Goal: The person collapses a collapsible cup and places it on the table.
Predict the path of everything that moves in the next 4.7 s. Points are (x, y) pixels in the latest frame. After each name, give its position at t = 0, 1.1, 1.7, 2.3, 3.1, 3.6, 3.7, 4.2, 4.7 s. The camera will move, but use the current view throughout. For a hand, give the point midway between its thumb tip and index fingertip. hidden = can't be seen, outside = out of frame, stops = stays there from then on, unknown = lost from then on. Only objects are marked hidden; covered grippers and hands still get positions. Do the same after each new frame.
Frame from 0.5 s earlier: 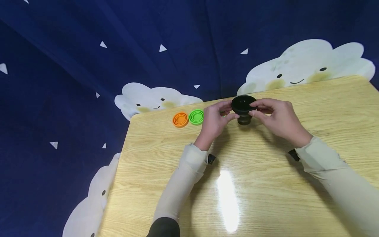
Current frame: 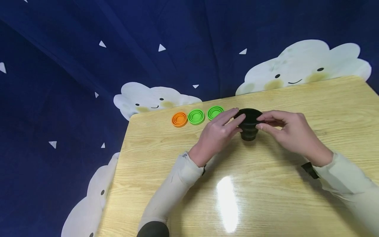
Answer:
black collapsible cup: (249, 123) (253, 131) (255, 140) (258, 131) (252, 124) (249, 116) (248, 115) (252, 117) (252, 118)
left hand: (245, 122) (246, 129) (248, 129) (248, 127) (247, 132) (242, 124) (242, 124) (247, 129) (246, 127)
right hand: (258, 124) (261, 131) (264, 129) (264, 121) (262, 117) (262, 127) (263, 125) (264, 121) (266, 122)

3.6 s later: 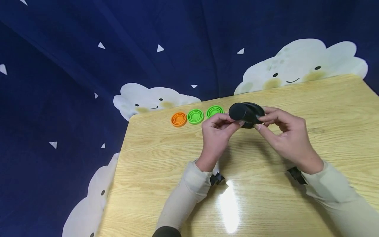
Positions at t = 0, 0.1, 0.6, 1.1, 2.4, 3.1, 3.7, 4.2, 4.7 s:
black collapsible cup: (246, 115) (246, 114) (250, 115) (249, 116) (253, 123) (252, 117) (250, 118) (251, 117) (254, 117)
right hand: (260, 125) (260, 124) (261, 120) (263, 120) (263, 118) (265, 117) (262, 118) (261, 116) (267, 115)

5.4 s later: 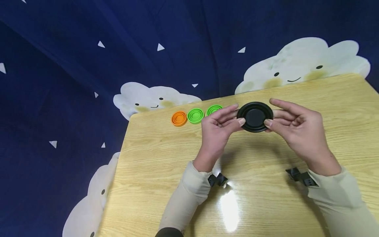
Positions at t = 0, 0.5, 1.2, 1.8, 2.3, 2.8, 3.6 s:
black collapsible cup: (255, 117) (256, 114) (254, 114) (251, 114) (249, 116) (247, 115) (239, 104)
left hand: (242, 115) (241, 113) (244, 115) (241, 114) (242, 119) (241, 118) (234, 107)
right hand: (269, 113) (269, 114) (266, 113) (266, 112) (258, 118) (254, 117) (244, 105)

